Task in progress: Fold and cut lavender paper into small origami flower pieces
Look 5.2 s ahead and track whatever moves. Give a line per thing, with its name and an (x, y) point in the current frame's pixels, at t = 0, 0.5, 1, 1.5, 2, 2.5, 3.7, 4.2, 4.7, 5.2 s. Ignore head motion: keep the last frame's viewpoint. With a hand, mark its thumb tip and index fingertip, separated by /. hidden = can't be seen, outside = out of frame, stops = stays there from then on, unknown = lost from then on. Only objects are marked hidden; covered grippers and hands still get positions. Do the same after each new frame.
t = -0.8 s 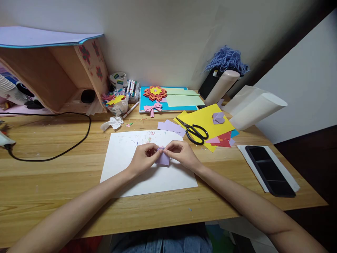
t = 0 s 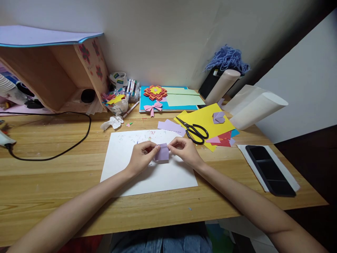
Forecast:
folded lavender paper: (162, 153) (164, 146) (164, 144) (165, 143) (164, 143) (162, 139) (164, 142) (164, 140) stops
left hand: (160, 147)/(159, 153) (162, 148)/(163, 148) (163, 146)/(161, 156) (165, 148)/(164, 155) (164, 150)/(165, 155) (163, 147)/(163, 153) (165, 149)/(163, 154) (163, 148)/(161, 153) (164, 147)/(163, 154) (163, 148)/(163, 154)

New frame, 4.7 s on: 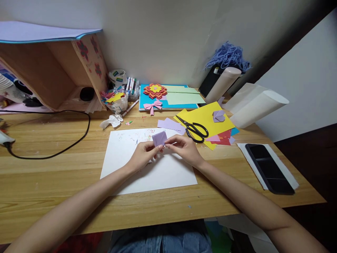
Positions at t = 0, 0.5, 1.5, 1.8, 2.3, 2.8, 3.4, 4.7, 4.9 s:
left hand: (163, 146)/(162, 152) (163, 146)/(163, 152) (163, 145)/(163, 153) (162, 145)/(161, 151) (162, 146)/(159, 152) (163, 147)/(160, 152) (162, 145)/(159, 151) (161, 144)/(156, 149) (163, 146)/(159, 151)
right hand: (167, 145)/(166, 144) (166, 146)/(167, 146) (166, 146)/(169, 146) (167, 145)/(170, 145) (166, 146)/(171, 145) (164, 147)/(176, 146) (168, 143)/(179, 143) (166, 144)/(171, 140) (165, 149)/(171, 140)

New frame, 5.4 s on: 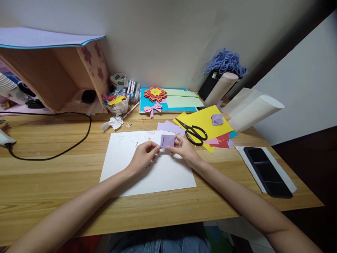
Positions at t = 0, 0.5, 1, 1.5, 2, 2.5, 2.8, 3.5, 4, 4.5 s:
right hand: (166, 148)/(169, 140) (164, 151)/(166, 142) (165, 150)/(171, 137) (163, 151)/(163, 150) (163, 150)/(164, 150) (163, 150)/(165, 149) (163, 150)/(164, 148) (165, 149)/(166, 145) (166, 148)/(168, 141) (169, 144)/(168, 129)

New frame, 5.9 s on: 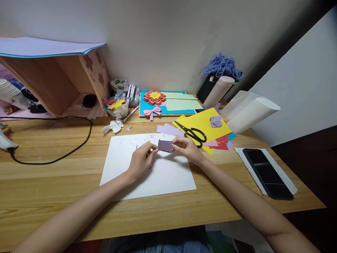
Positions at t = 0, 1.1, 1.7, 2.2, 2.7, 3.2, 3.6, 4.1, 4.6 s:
folded lavender paper: (165, 146) (165, 145) (163, 140) (166, 144) (167, 146) (163, 153) (162, 152) (162, 153) (165, 157)
left hand: (156, 150)/(157, 153) (159, 150)/(157, 154) (151, 145)/(146, 148) (154, 147)/(149, 151) (158, 146)/(159, 147) (165, 153)/(164, 153) (164, 152)/(164, 151) (164, 152)/(163, 152) (165, 158)/(165, 157)
right hand: (171, 146)/(171, 147) (171, 145)/(175, 149) (174, 140)/(180, 144) (169, 144)/(166, 141) (168, 145)/(166, 143) (165, 149)/(164, 148) (165, 147)/(163, 148) (165, 149)/(163, 148) (167, 147)/(169, 151)

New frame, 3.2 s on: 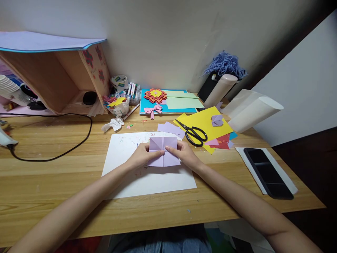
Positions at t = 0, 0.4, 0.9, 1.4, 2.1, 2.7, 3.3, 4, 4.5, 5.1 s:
folded lavender paper: (164, 151) (163, 150) (163, 152) (165, 156) (163, 150) (160, 146) (161, 142) (162, 141) (159, 141) (151, 134)
left hand: (166, 152)/(164, 152) (165, 151)/(164, 149) (165, 151)/(164, 150) (166, 156)/(166, 156) (165, 152)/(163, 150) (163, 147)/(161, 145) (158, 141)/(160, 143) (162, 151)/(165, 145) unknown
right hand: (166, 147)/(165, 147) (166, 146)/(164, 147) (166, 147)/(164, 146) (167, 145)/(169, 149) (166, 150)/(163, 145) (163, 158)/(161, 143) (166, 150)/(165, 142) (173, 147)/(167, 148) (172, 146)/(168, 148) (190, 137)/(193, 134)

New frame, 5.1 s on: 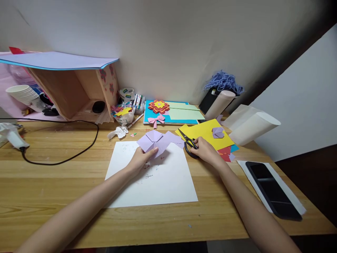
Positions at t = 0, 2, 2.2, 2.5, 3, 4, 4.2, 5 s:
folded lavender paper: (154, 143) (153, 143) (153, 142) (150, 141) (146, 140) (146, 141) (146, 141) hidden
black scissors: (189, 142) (183, 148) (183, 148) (181, 147) (180, 151) (172, 163) stops
left hand: (158, 147)/(157, 144) (155, 146)/(157, 144) (155, 145)/(157, 141) (153, 144)/(154, 139) (151, 143)/(150, 140) stops

